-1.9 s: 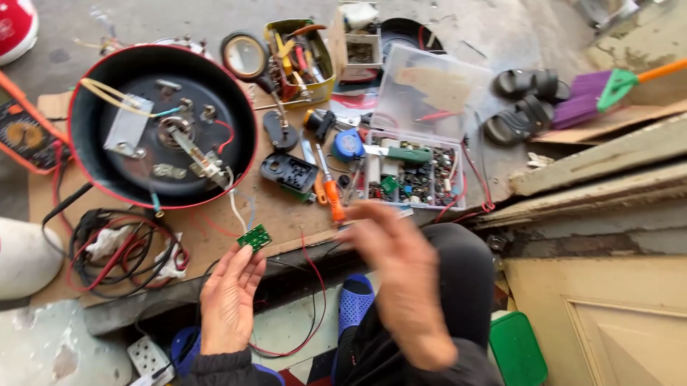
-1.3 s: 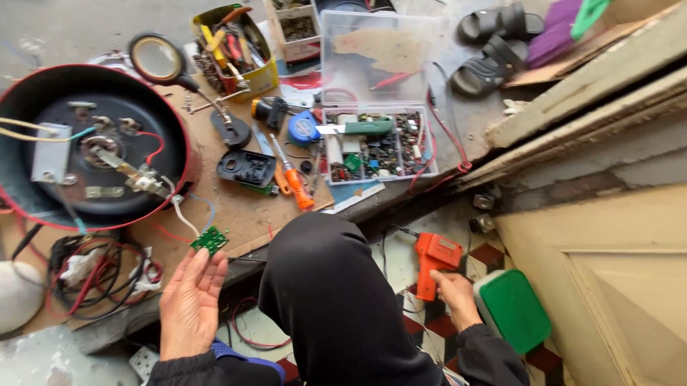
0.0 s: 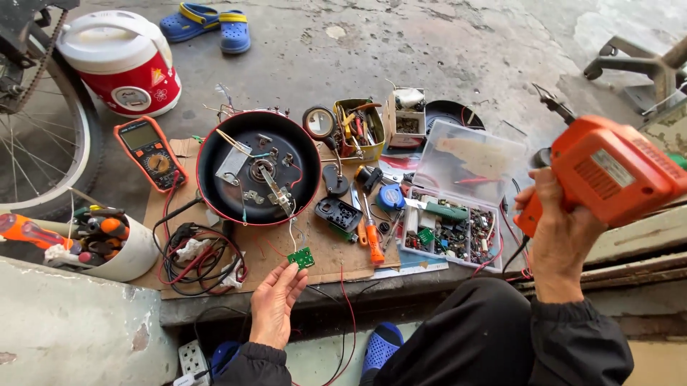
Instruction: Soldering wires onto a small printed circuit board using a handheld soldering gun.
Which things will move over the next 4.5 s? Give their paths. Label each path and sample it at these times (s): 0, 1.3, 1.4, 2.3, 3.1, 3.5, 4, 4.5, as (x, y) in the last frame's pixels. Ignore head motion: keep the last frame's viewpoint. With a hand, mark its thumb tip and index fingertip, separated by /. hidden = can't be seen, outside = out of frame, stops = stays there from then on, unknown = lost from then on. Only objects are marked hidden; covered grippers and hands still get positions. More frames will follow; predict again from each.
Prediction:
small green circuit board: (301, 258) (305, 280) (305, 279) (287, 264) (292, 265) stops
orange soldering gun: (606, 172) (431, 111) (430, 111) (432, 196) (366, 286) stops
left hand: (292, 269)/(293, 263) (296, 292)/(296, 285) (296, 291)/(296, 284) (278, 273)/(280, 267) (284, 275)/(283, 266) stops
right hand: (541, 173)/(556, 161) (416, 133)/(424, 138) (415, 133)/(424, 140) (410, 160)/(414, 172) (343, 312)/(345, 299) (341, 314)/(341, 304) (339, 314)/(341, 294) (339, 312)/(341, 297)

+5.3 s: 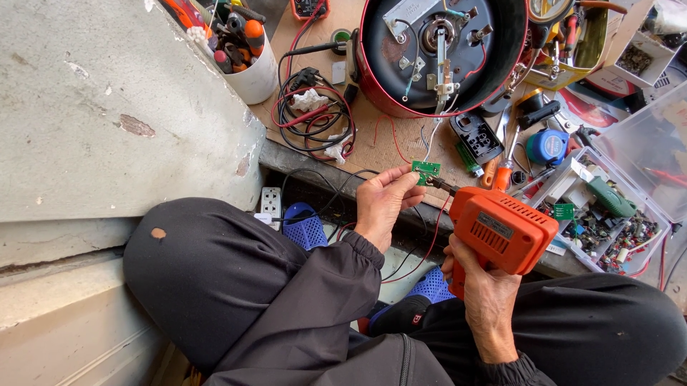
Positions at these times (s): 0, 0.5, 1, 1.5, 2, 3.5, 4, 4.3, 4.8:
right hand: (456, 243)/(462, 232) (456, 243)/(463, 231) (460, 242)/(474, 225) (458, 243)/(467, 230) (458, 242)/(465, 233) (464, 240)/(473, 226) (465, 241)/(475, 224) (465, 241)/(473, 225) (463, 241)/(470, 229)

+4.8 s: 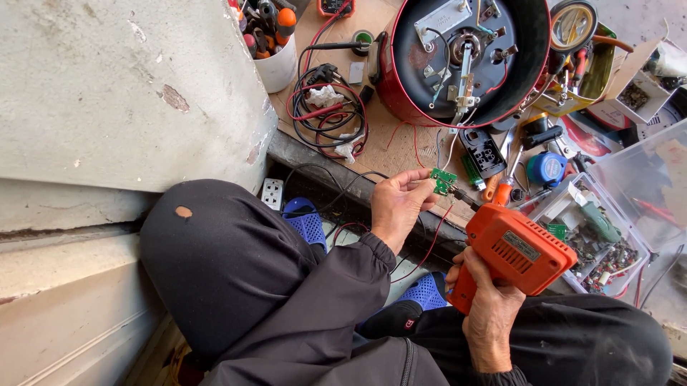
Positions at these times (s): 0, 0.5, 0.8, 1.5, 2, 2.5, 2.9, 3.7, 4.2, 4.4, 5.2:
orange soldering gun: (516, 250) (513, 249) (513, 250) (524, 257) (548, 263) (546, 259) (543, 256) (531, 258) (523, 257) stops
right hand: (471, 254)/(477, 243) (469, 254)/(476, 243) (469, 254)/(477, 241) (478, 256)/(483, 243) (502, 257)/(502, 247) (501, 253)/(500, 243) (497, 253)/(496, 243) (482, 256)/(490, 240) (474, 257)/(483, 244) stops

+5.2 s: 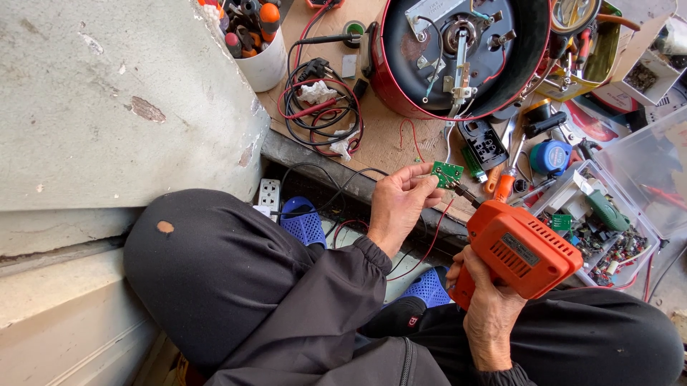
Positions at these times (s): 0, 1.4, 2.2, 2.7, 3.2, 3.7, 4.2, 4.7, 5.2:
orange soldering gun: (518, 250) (518, 250) (536, 255) (546, 251) (543, 244) (540, 238) (541, 237) (541, 236) (535, 244)
right hand: (470, 253)/(480, 238) (470, 252)/(480, 237) (485, 251)/(502, 235) (496, 246)/(499, 236) (496, 239)/(497, 228) (494, 234)/(497, 222) (494, 231)/(495, 222) (494, 232)/(495, 222) (485, 242)/(493, 227)

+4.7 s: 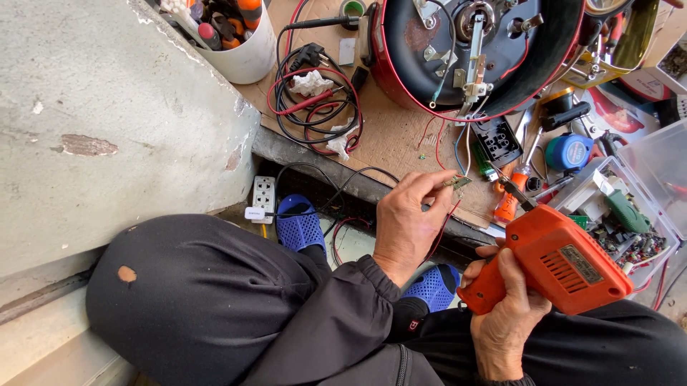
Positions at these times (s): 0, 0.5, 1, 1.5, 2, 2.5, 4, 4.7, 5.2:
orange soldering gun: (559, 262) (553, 272) (545, 279) (529, 276) (528, 273) (535, 275) (528, 272) (532, 274) (527, 272)
left hand: (447, 193)/(453, 174) (443, 195)/(445, 181) (438, 197)/(439, 185) (436, 197)/(437, 181) stops
right hand: (506, 254)/(507, 240) (496, 266)/(505, 247) (490, 275)/(505, 255) (475, 276)/(482, 264) (474, 274)/(486, 256) (481, 274)/(492, 256) (475, 273)/(483, 256) (479, 275)/(491, 255) (474, 274)/(482, 256)

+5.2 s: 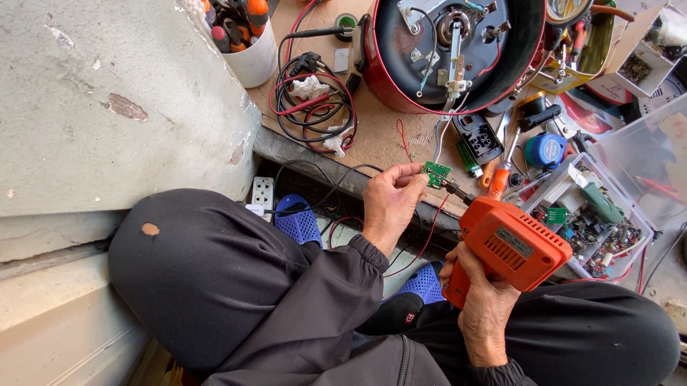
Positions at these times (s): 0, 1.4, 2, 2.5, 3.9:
small green circuit board: (436, 175) (434, 175) (434, 175) (448, 185) (428, 180)
orange soldering gun: (510, 244) (507, 244) (655, 278) outside (500, 362)
left hand: (423, 181)/(424, 170) (422, 181)/(424, 171) (422, 181)/(423, 171) (436, 190)/(433, 180) (416, 183)/(411, 174)
right hand: (463, 249)/(470, 234) (462, 249)/(467, 235) outside/(684, 237) outside (499, 347)/(484, 343)

